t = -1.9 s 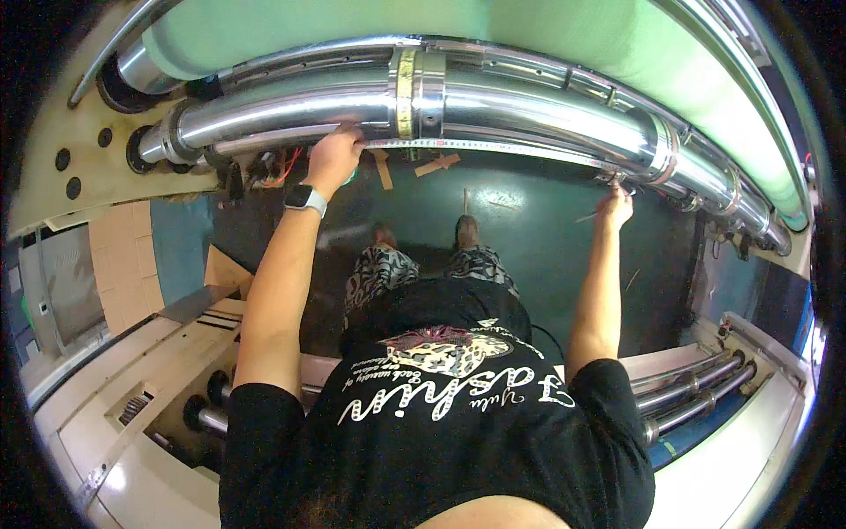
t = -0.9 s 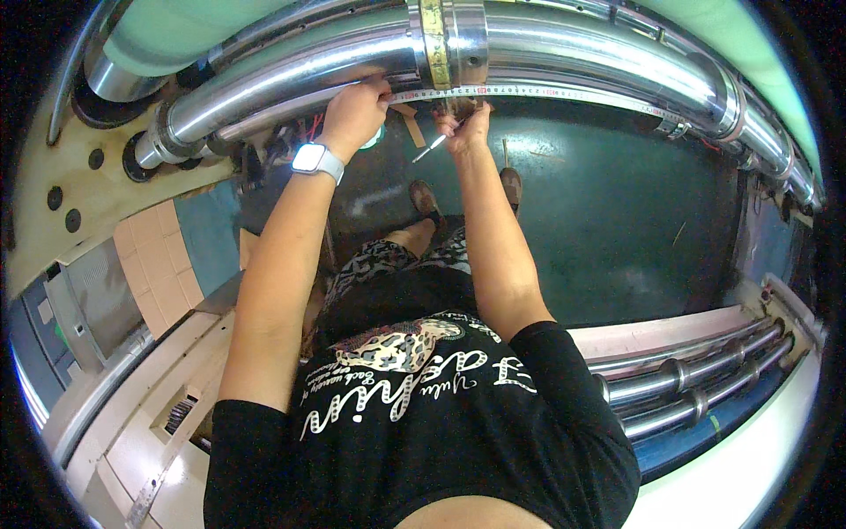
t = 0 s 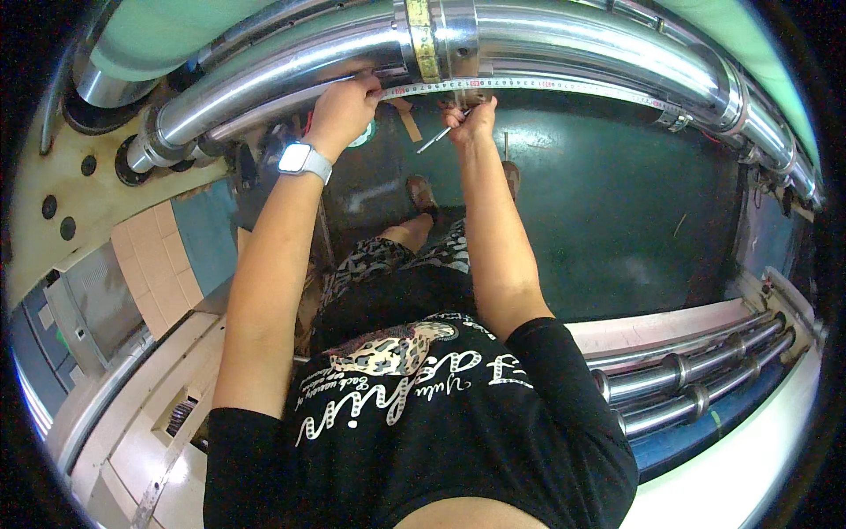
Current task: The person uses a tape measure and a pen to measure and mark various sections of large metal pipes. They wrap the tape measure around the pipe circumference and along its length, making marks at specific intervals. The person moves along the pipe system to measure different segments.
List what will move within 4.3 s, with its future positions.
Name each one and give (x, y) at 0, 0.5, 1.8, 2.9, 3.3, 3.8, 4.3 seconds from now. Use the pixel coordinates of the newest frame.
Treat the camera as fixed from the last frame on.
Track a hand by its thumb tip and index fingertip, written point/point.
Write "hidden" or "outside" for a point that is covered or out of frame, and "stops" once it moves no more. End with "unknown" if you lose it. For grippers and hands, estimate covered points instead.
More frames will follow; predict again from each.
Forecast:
metal hex keys: (443, 132) (448, 137) (442, 137) (444, 136) (444, 136) (474, 134) (526, 141)
right hand: (489, 92)/(460, 86) (486, 92)/(455, 94) (479, 95)/(448, 92) (479, 97)/(451, 94) (479, 95)/(451, 93) (489, 94)/(463, 103) (530, 106)/(521, 116)

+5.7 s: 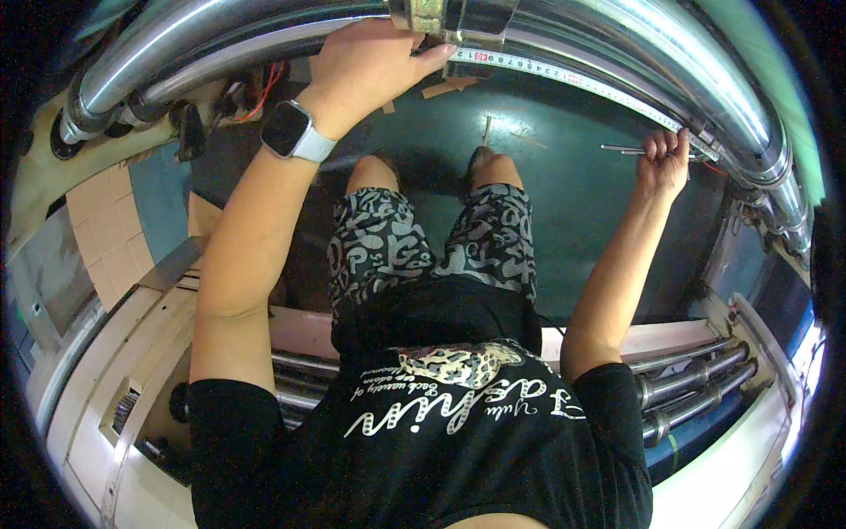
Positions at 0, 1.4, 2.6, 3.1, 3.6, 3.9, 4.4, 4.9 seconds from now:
green tape measure: (542, 69) (541, 62) (583, 117) (606, 121) (601, 98) (582, 81) (562, 71) (562, 70)
metal hex keys: (640, 152) (435, 110) (559, 159) (521, 162) (508, 179) (498, 177) (469, 129) (445, 117)
left hand: (445, 50)/(426, 36) (449, 49)/(420, 36) (464, 100)/(424, 106) (479, 89)/(438, 92) (475, 75)/(436, 80) (476, 61)/(443, 56) (466, 53)/(434, 51) (469, 56)/(438, 55)
right hand: (687, 131)/(678, 141) (488, 49)/(444, 55) (547, 145)/(540, 149) (512, 149)/(507, 163) (499, 166)/(492, 180) (486, 164)/(480, 178) (506, 81)/(472, 84) (502, 65)/(446, 64)

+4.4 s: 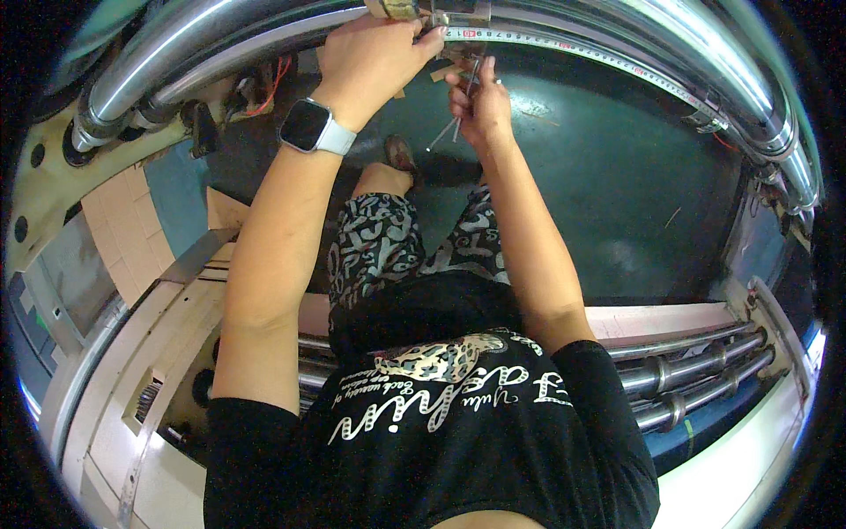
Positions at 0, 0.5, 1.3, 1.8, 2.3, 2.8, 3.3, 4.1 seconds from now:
green tape measure: (542, 42) (542, 42) (557, 49) (495, 137) (302, 240) (310, 242) (293, 254) (312, 216)
metal hex keys: (461, 108) (438, 98) (497, 111) (507, 99) (532, 57) (458, 72) (391, 96) (405, 91)
left hand: (442, 35)/(415, 36) (446, 37)/(419, 39) (452, 39)/(426, 39) (444, 136)/(413, 137) (324, 193)/(310, 201) (328, 198)/(316, 203) (305, 212)/(295, 216) (336, 177)/(326, 183)
right hand: (494, 58)/(461, 64) (490, 43)/(434, 47) (482, 90)/(480, 108) (495, 89)/(502, 86) (505, 64)/(499, 60) (470, 58)/(443, 76) (441, 52)/(421, 46) (422, 56)/(406, 54)

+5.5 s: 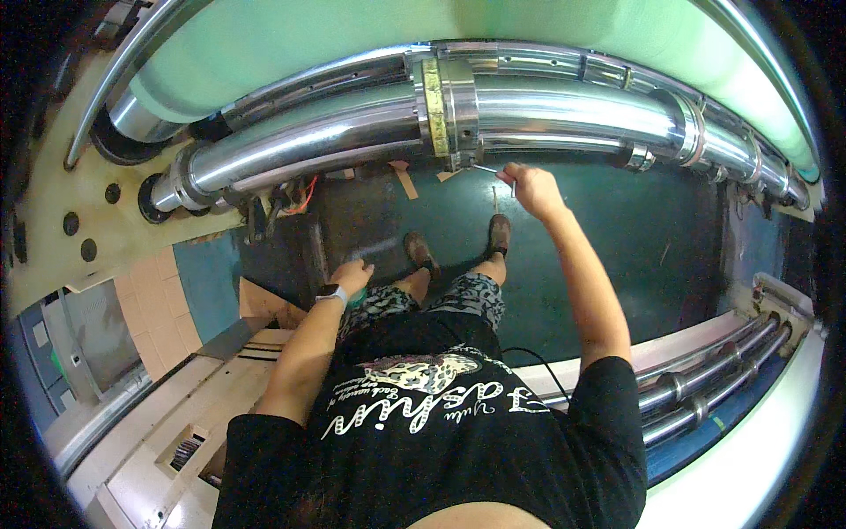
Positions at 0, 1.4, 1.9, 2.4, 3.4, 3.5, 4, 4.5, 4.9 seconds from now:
metal hex keys: (501, 175) (508, 173) (521, 196) (536, 163) (522, 147) (522, 147) (489, 181) (510, 155) (515, 145)
left hand: (371, 266)/(360, 268) (443, 148)/(431, 62) (456, 150)/(445, 60) (455, 148)/(445, 59) (454, 152)/(445, 63) (455, 153)/(446, 63) (459, 155)/(445, 60) (456, 151)/(443, 63) (453, 148)/(441, 62)
right hand: (502, 175)/(509, 177) (507, 171)/(520, 170) (509, 192)/(522, 193) (526, 159)/(535, 157) (519, 144)/(531, 141) (519, 148)/(529, 146) (481, 163)/(472, 181) (502, 152)/(509, 170) (507, 144)/(516, 148)

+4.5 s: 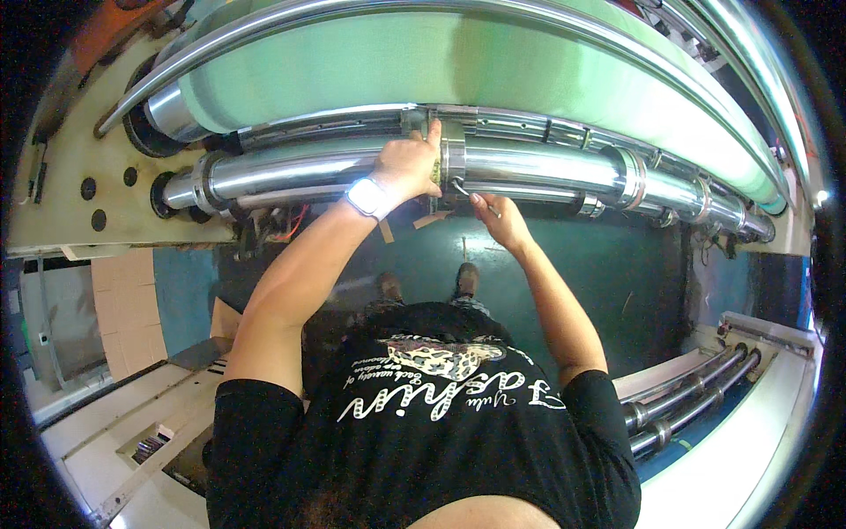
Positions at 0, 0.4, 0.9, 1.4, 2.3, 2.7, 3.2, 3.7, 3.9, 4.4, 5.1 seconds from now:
metal hex keys: (478, 200) (483, 192) (482, 194) (457, 216) (429, 221) (630, 301) (554, 382) (524, 383) (517, 380) (561, 365) (550, 386)
left hand: (436, 193)/(435, 122) (434, 191)/(434, 121) (435, 192)/(434, 120) (365, 234)/(346, 190) (443, 299)/(438, 279) (562, 306)/(561, 289) (619, 335)/(619, 334) (607, 360)/(603, 360) (602, 362)/(597, 364) (600, 364)/(598, 363) (580, 367)/(580, 363)
right hand: (472, 196)/(477, 213) (476, 190)/(484, 195) (475, 193)/(481, 201) (453, 201)/(440, 223) (434, 230)/(430, 234) (624, 300)/(621, 306) (559, 374)/(547, 376) (525, 396)/(526, 389) (514, 396)/(516, 391) (549, 374)/(551, 374) (555, 384)/(556, 385)

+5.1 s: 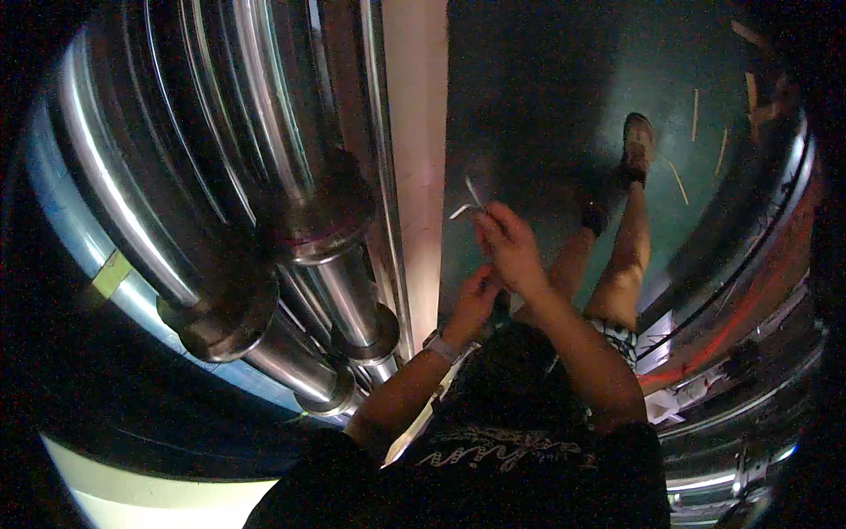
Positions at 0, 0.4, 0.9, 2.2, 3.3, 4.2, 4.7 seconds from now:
green tape measure: (501, 302) (431, 268) (418, 231) (430, 245) hidden hidden hidden
metal hex keys: (476, 205) (403, 134) (385, 113) (376, 114) hidden hidden hidden
left hand: (500, 275)/(506, 274) (402, 228)/(418, 221) (380, 161)/(386, 160) (414, 183)/(424, 182) (312, 384)/(307, 384) (330, 379)/(322, 376) (349, 379)/(345, 376)
right hand: (482, 218)/(477, 218) (414, 151)/(417, 148) (395, 130)/(400, 122) (365, 156)/(373, 149) (222, 317)/(196, 302) (252, 274)/(227, 276) (286, 281)/(258, 273)

